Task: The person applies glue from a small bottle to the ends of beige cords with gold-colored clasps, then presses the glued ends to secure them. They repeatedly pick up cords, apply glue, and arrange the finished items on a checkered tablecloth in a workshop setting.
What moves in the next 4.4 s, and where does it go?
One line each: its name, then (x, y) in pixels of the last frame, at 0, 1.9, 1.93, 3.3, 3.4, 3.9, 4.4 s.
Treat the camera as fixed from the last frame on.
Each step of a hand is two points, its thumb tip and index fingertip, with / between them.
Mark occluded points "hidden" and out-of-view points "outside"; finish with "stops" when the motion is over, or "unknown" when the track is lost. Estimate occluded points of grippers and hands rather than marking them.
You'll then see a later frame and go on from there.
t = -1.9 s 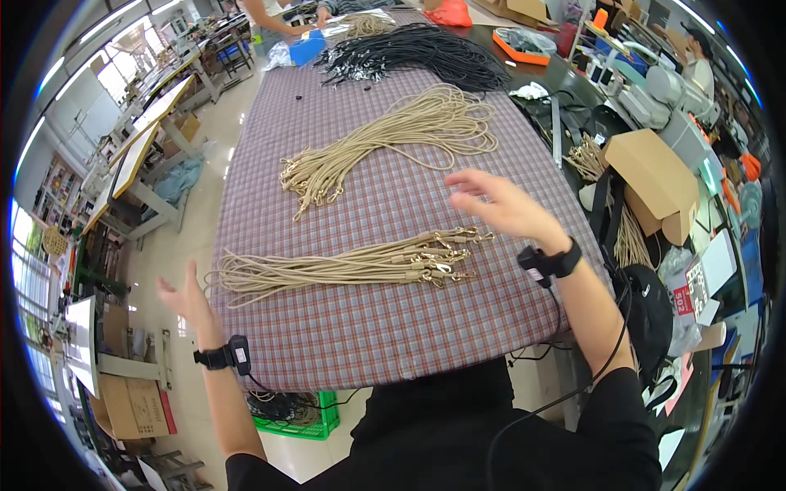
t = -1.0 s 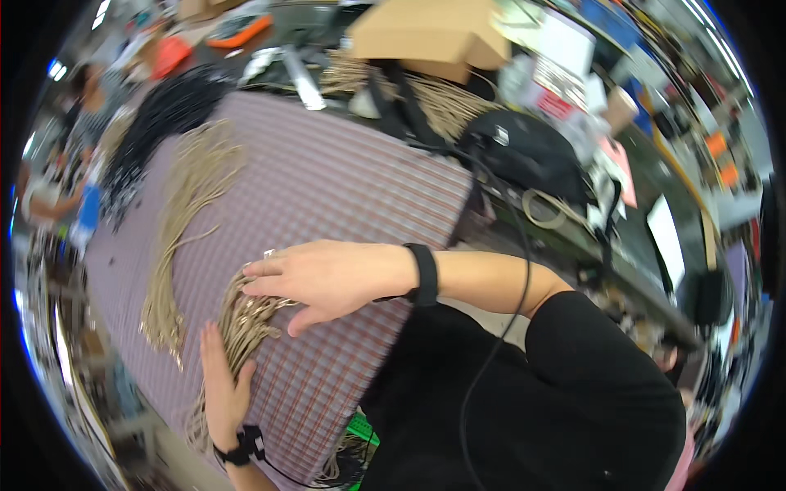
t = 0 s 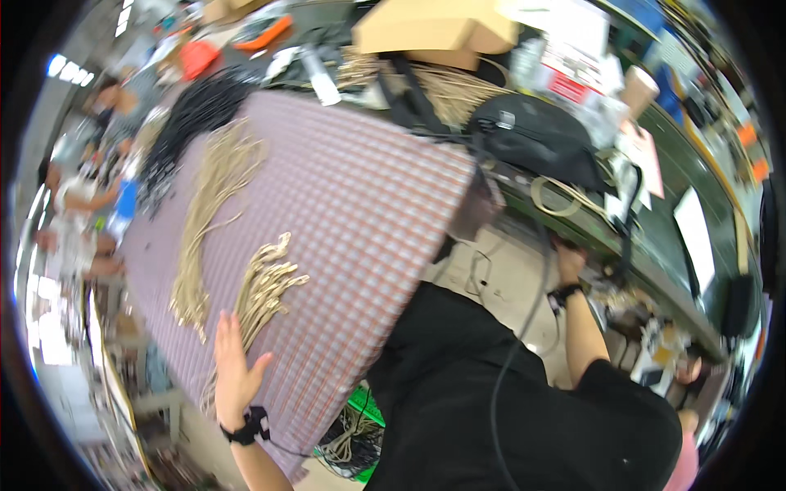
bundle of beige cords with gold clasps: (252, 313) (240, 358) (241, 357) (244, 347) (244, 347) (244, 350) (233, 346)
left hand: (267, 360)/(232, 317) (237, 316)/(229, 312) (237, 316)/(229, 312) (265, 360)/(232, 328) (265, 360)/(232, 329) (256, 376)/(224, 343) (227, 366)/(211, 353)

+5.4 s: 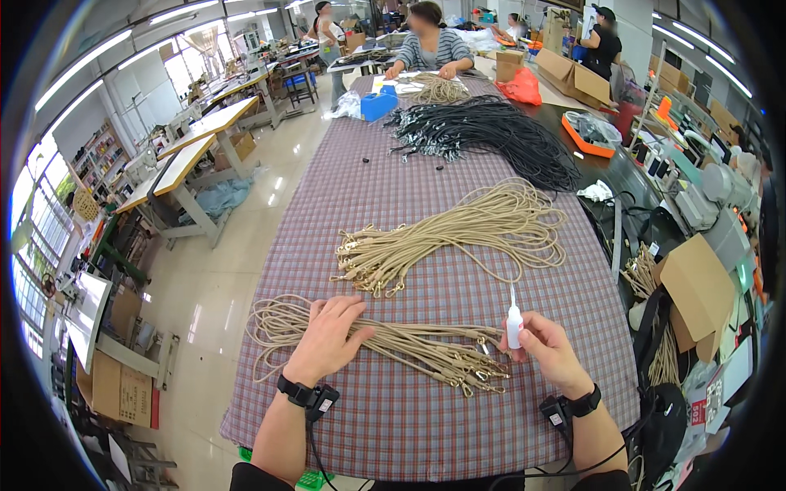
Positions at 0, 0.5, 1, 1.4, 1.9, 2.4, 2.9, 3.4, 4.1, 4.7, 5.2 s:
small white glue bottle: (515, 327) (517, 324) (518, 321) (522, 316) (512, 316) (516, 308) (519, 309) (519, 311) (507, 327) (507, 340) (500, 359)
beige cord with gold clasps: hidden hidden hidden hidden hidden hidden (442, 336) (448, 356) (409, 362) (415, 358) (420, 371)
left hand: (370, 333)/(364, 307) (379, 355)/(387, 324) (360, 338)/(366, 326) (378, 360)/(388, 328) (424, 383)/(440, 367) (446, 375)/(450, 361) (439, 344)/(445, 333) (440, 359)/(450, 352) (408, 366)/(418, 355) (412, 368)/(419, 351) (411, 377)/(422, 364)
right hand: (518, 332)/(506, 330) (521, 329)/(508, 328) (525, 324)/(508, 321) (531, 322)/(509, 311) (526, 325)/(516, 312) (530, 319)/(522, 304) (539, 312)/(522, 299) (538, 317)/(521, 300) (527, 331)/(510, 316) (519, 347)/(506, 329) (508, 359)/(500, 350)

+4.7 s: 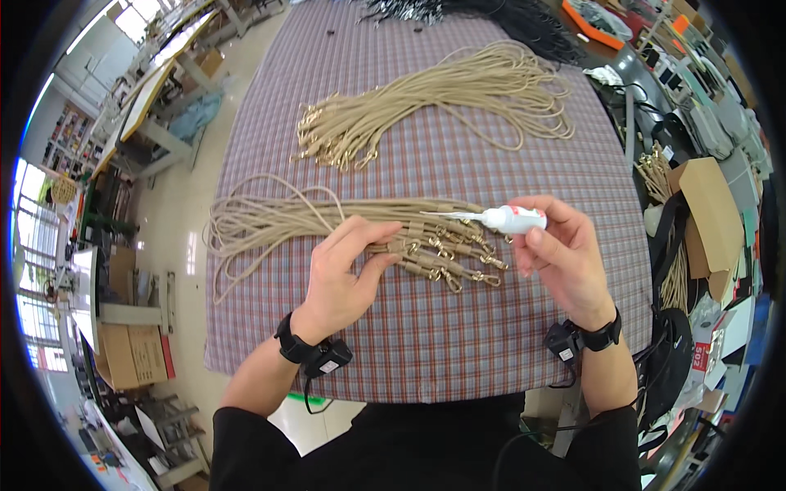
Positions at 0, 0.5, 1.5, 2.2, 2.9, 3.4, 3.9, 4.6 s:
small white glue bottle: (511, 220) (494, 248) (502, 246) (510, 230) (499, 227) (544, 188) (537, 189) (534, 191)
beige cord with gold clasps: (393, 245) (398, 262) (403, 273) (399, 257) (403, 271) (405, 284) (413, 285) (438, 304)
left hand: (390, 258)/(397, 236) (390, 270)/(401, 253) (398, 282)/(403, 266) (393, 269)/(405, 242) (392, 268)/(406, 250) (406, 291)/(405, 281) (412, 292)/(406, 283) (432, 317)/(435, 306)
right hand: (527, 231)/(508, 206) (512, 247)/(501, 234) (519, 244)/(508, 236) (537, 225)/(514, 220) (523, 238)/(511, 218) (533, 201)/(539, 177) (529, 207)/(544, 186) (448, 321)/(441, 299)

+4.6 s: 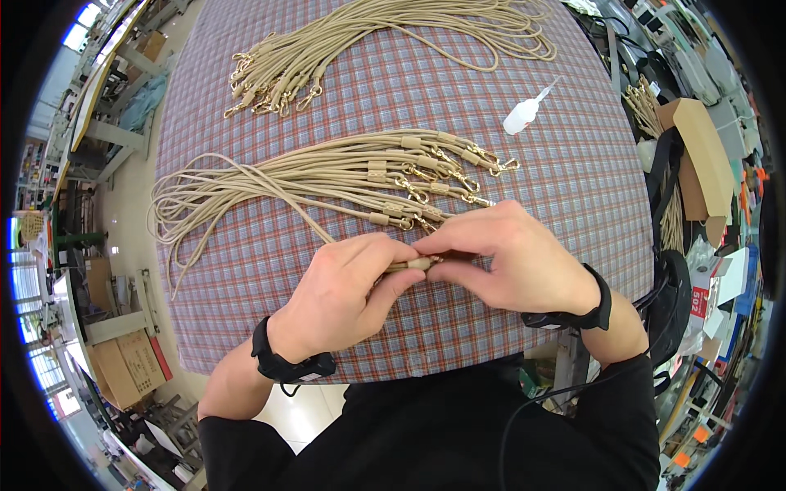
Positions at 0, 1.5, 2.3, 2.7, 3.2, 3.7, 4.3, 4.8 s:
beige cord with gold clasps: (418, 263) (421, 262) (411, 264) (409, 263) (415, 282) stops
beige cord with gold clasps: hidden (380, 218) (380, 218) (380, 218) (377, 221) (412, 248) (423, 254) (426, 280)
beige cord with gold clasps: hidden hidden hidden hidden (392, 213) (392, 213) (392, 213) (393, 229)
left hand: (412, 277)/(414, 263) (399, 267)/(401, 262) (397, 262)/(409, 252) (393, 264)/(403, 257) (378, 249)/(382, 233) (386, 255)/(388, 242) (397, 270)/(384, 227) (370, 234)/(377, 221)
right hand: (433, 282)/(421, 255) (434, 261)/(431, 262) (426, 266)/(430, 273) (425, 265)/(426, 269) (437, 282)/(445, 267) (431, 254)/(427, 233) (437, 259)/(424, 257) (443, 273)/(450, 257)

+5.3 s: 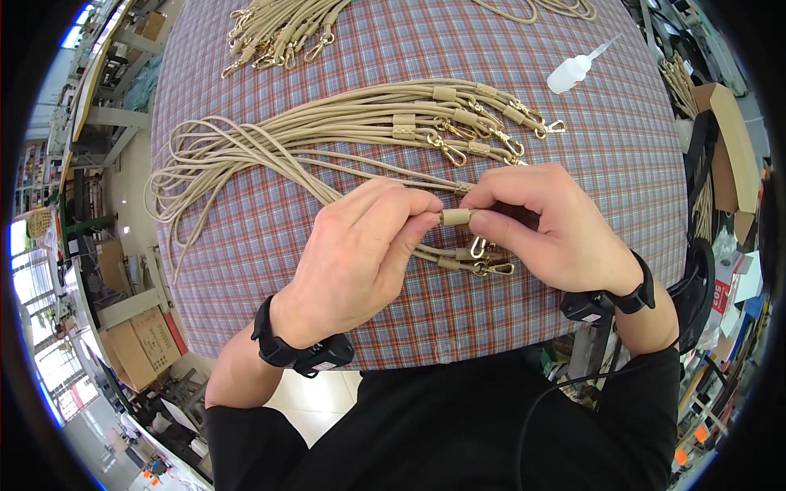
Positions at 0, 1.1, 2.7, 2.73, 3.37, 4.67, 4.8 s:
beige cord with gold clasps: (454, 217) (457, 241) hidden hidden hidden hidden hidden
beige cord with gold clasps: (464, 188) (461, 224) (478, 262) stops
beige cord with gold clasps: (479, 149) (479, 149) (468, 222) (467, 222) (468, 230) hidden hidden
beige cord with gold clasps: (403, 125) (403, 125) (405, 173) (407, 177) (411, 178) (463, 234) (463, 233)
left hand: (423, 217)/(432, 209) (422, 230)/(436, 207) (372, 181)/(378, 169) (371, 182)/(377, 171) (380, 185)/(386, 176) (430, 234)/(428, 226) (430, 230)/(430, 218)
right hand: (475, 225)/(472, 220) (478, 230)/(481, 214) (496, 217)/(505, 213) (496, 215)/(507, 212) (503, 233)/(519, 233) (487, 250)/(486, 226) (487, 248)/(486, 225)

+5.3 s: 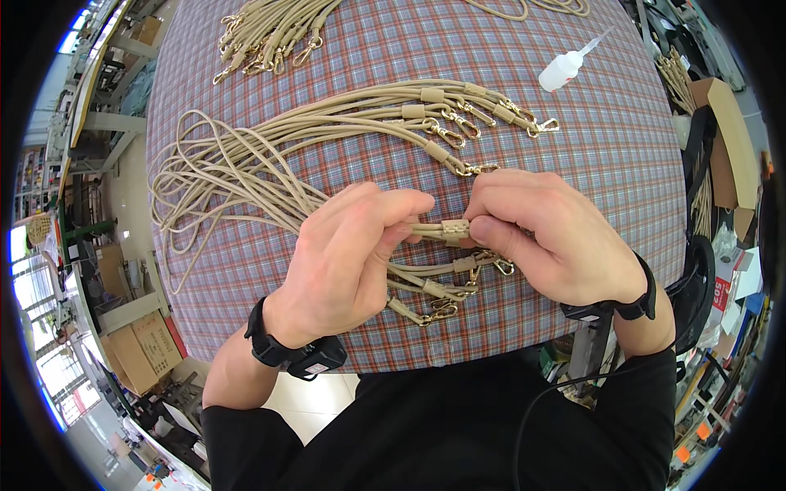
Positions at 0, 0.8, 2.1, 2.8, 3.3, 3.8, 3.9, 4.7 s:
beige cord with gold clasps: (456, 230) (455, 250) hidden hidden hidden hidden hidden hidden
beige cord with gold clasps: (436, 152) (437, 154) (440, 225) (448, 253) (448, 253) hidden hidden hidden
beige cord with gold clasps: (413, 112) (413, 112) (413, 112) (421, 200) (438, 208) (432, 226) (434, 234) (447, 247)
left hand: (402, 223)/(423, 200) (418, 261)/(425, 243) (401, 226)/(411, 213) (385, 204)/(395, 185) (398, 215)/(410, 205) (407, 235)/(416, 224) (412, 243)/(418, 231) (422, 258)/(435, 231)
right hand: (476, 234)/(487, 233) (475, 206)/(458, 183) (481, 255)/(477, 243) (469, 240)/(480, 221) (478, 230)/(483, 220) (476, 241)/(473, 221) (477, 239)/(470, 221) (477, 217)/(468, 183)

